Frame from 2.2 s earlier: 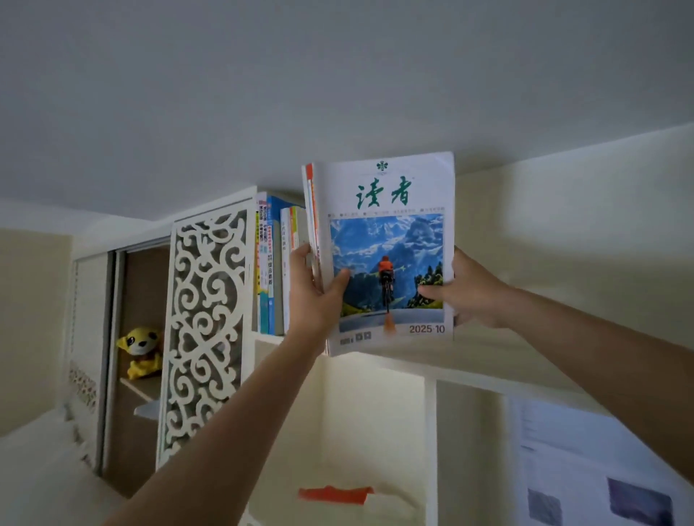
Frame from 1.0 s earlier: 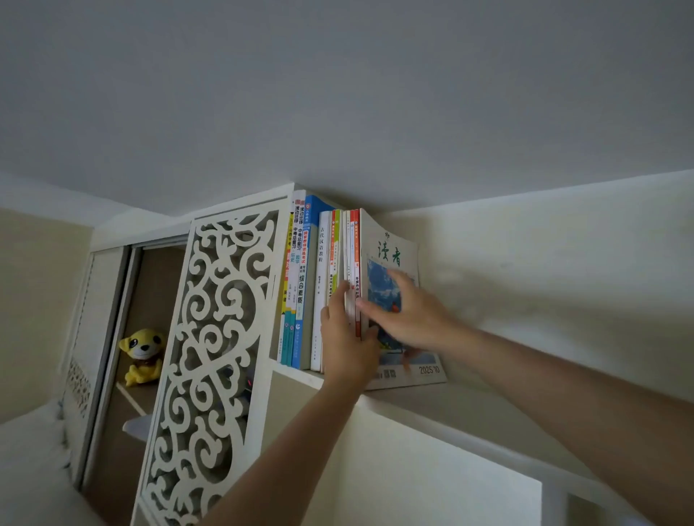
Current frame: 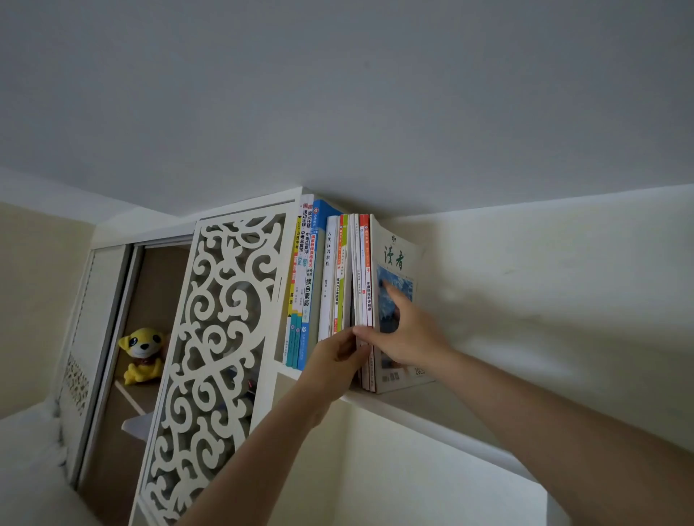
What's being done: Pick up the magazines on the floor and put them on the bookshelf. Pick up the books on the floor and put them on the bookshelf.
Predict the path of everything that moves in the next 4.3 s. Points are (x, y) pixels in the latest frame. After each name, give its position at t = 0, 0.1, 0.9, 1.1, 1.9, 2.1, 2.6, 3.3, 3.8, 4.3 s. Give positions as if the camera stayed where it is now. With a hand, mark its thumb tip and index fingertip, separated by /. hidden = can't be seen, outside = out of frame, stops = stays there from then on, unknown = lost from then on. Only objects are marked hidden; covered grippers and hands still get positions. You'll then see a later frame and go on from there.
left hand: (365, 344)/(375, 334) (364, 346)/(370, 330) (347, 342)/(347, 305) (348, 347)/(350, 300) unknown
right hand: (353, 325)/(383, 274) (349, 327)/(380, 276) (343, 375)/(377, 294) (345, 366)/(376, 299) unknown

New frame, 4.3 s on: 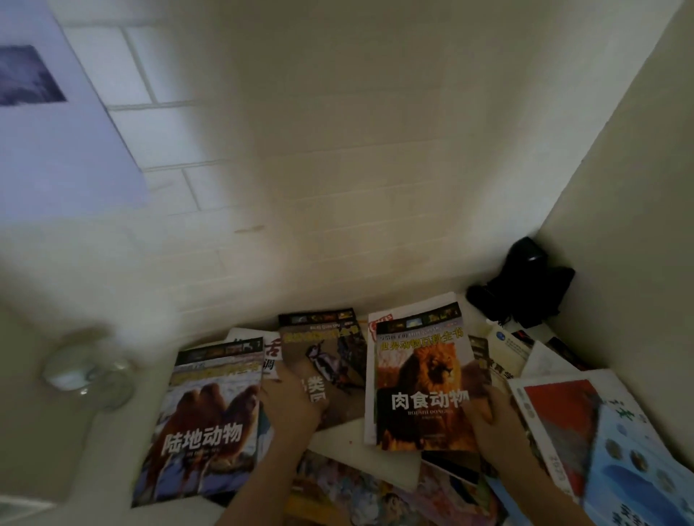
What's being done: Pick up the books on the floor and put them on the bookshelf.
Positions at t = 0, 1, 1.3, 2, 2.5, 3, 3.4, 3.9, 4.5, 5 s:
orange lion book: (423, 380) (506, 329) (680, 431) hidden hidden hidden hidden hidden hidden hidden
white magazine with green bird cover: (396, 314) (514, 315) (678, 406) hidden hidden hidden (477, 310) (448, 278) hidden hidden
brown woodpecker book: (325, 367) (542, 429) outside outside (669, 461) (657, 472) (492, 403) (468, 382) (442, 384) outside
left hand: (325, 397)/(278, 370) (450, 396)/(431, 382) (597, 499)/(577, 479) (620, 520)/(602, 498) (566, 408)/(547, 380) (575, 445)/(561, 432) (431, 408)/(399, 343) (410, 362)/(398, 314) (406, 367)/(385, 333) outside
right hand: (463, 396)/(466, 383) (514, 447)/(522, 421) outside outside (620, 493)/(631, 488) (616, 464)/(618, 468) (494, 400)/(521, 385) (475, 356)/(498, 326) (467, 385)/(491, 351) (129, 396)/(135, 382)

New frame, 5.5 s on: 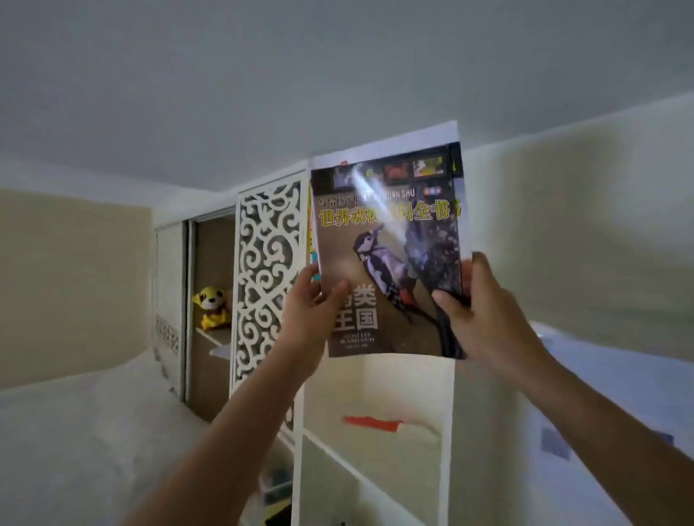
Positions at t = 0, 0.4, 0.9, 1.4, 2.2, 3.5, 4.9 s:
brown woodpecker book: (390, 255) (427, 230) (389, 235) (373, 233) (395, 248) hidden hidden
left hand: (343, 286)/(336, 268) (393, 242)/(385, 233) (369, 251)/(364, 235) (366, 264)/(360, 225) (487, 424)/(483, 429) outside outside
right hand: (438, 292)/(452, 274) (455, 250)/(465, 243) (415, 251)/(420, 248) (358, 285)/(385, 230) (499, 453)/(490, 460) outside unknown

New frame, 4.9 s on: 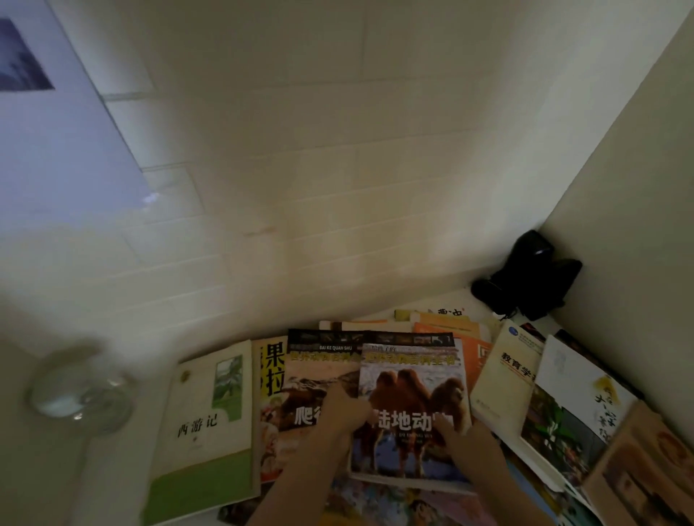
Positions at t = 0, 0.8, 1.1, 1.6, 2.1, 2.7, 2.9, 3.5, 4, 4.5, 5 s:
camel book: (410, 410) (332, 398) (325, 386) (189, 424) (187, 429) (232, 370) (270, 387) (117, 398) hidden hidden hidden
brown reptile book: (312, 396) (320, 329) hidden hidden hidden hidden hidden hidden hidden hidden hidden
cream and green Journey to the West book: (206, 432) (206, 432) (206, 432) (194, 474) (180, 522) hidden hidden hidden hidden hidden hidden
left hand: (376, 413)/(362, 397) (328, 390)/(281, 386) (316, 387)/(286, 367) (185, 427)/(173, 413) (180, 434)/(156, 413) (217, 407)/(197, 364) (245, 410)/(221, 380) (72, 435)/(7, 391) unknown
right hand: (433, 414)/(446, 431) (355, 395)/(376, 413) (345, 382)/(361, 389) (225, 414)/(253, 400) (215, 431)/(243, 409) (271, 384)/(284, 328) (292, 394)/(309, 346) (180, 382)/(187, 353) unknown

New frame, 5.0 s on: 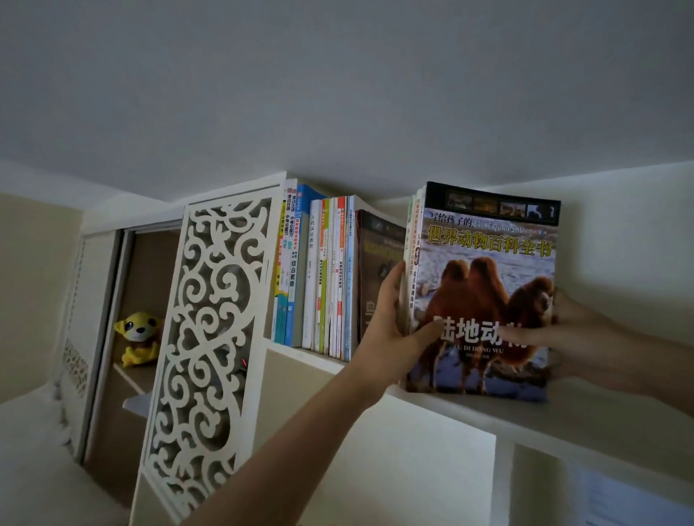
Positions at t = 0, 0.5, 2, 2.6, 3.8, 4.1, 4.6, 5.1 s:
camel book: (483, 293) (425, 292) (407, 289) (411, 279) hidden hidden hidden hidden
cream and green Journey to the West book: (412, 260) (366, 251) (365, 251) (367, 259) hidden hidden hidden hidden
left hand: (441, 326)/(412, 263) (403, 320)/(365, 265) (378, 333)/(380, 259) (403, 351)/(410, 306) outside outside unknown
right hand: (498, 338)/(504, 314) (434, 323)/(437, 298) (372, 359)/(401, 268) (388, 365)/(391, 339) unknown

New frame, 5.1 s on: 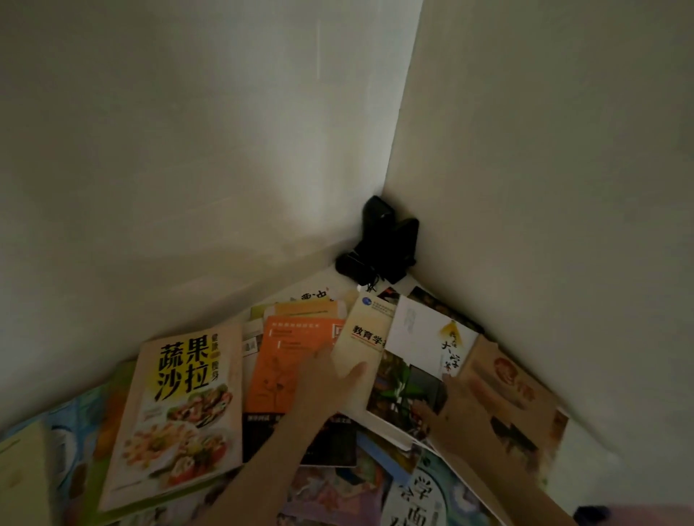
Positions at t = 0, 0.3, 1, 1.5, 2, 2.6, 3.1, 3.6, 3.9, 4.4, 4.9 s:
salad cookbook: (179, 412) (179, 412) (179, 412) (179, 412) (179, 412) (179, 412) (179, 412) (179, 412) (179, 412) (190, 404) (290, 335)
white book with plant photo: (421, 369) (424, 364) (344, 366) (347, 367) (346, 372) (346, 372) (298, 327) hidden hidden hidden hidden
cream education textbook: (360, 347) (369, 342) hidden hidden (340, 441) (340, 441) hidden hidden hidden hidden hidden
brown book with village houses: (504, 418) (504, 418) (504, 418) (494, 422) (497, 440) (499, 394) (354, 375) (358, 369) (316, 373) (313, 371) (314, 425)
orange and black book: (291, 380) (291, 380) (291, 380) (291, 380) (291, 380) (291, 380) (291, 380) (271, 359) (321, 458) stops
left hand: (368, 361)/(344, 353) (394, 370)/(354, 348) (313, 380)/(308, 361) (344, 384)/(319, 340) (484, 430)/(463, 404) (458, 388)/(455, 365) (316, 384)/(286, 357) (319, 375)/(311, 366) (258, 368)/(245, 364) (162, 419)/(133, 418) (249, 339)/(237, 335)
right hand: (411, 397)/(435, 375) (409, 397)/(434, 373) (373, 390)/(382, 372) (457, 412)/(452, 401) (526, 472)/(552, 478) (540, 421)/(551, 411) (381, 379)/(394, 373) (361, 378)/(369, 365) (320, 378)/(331, 372) (319, 377)/(327, 357) (351, 338)/(333, 384)

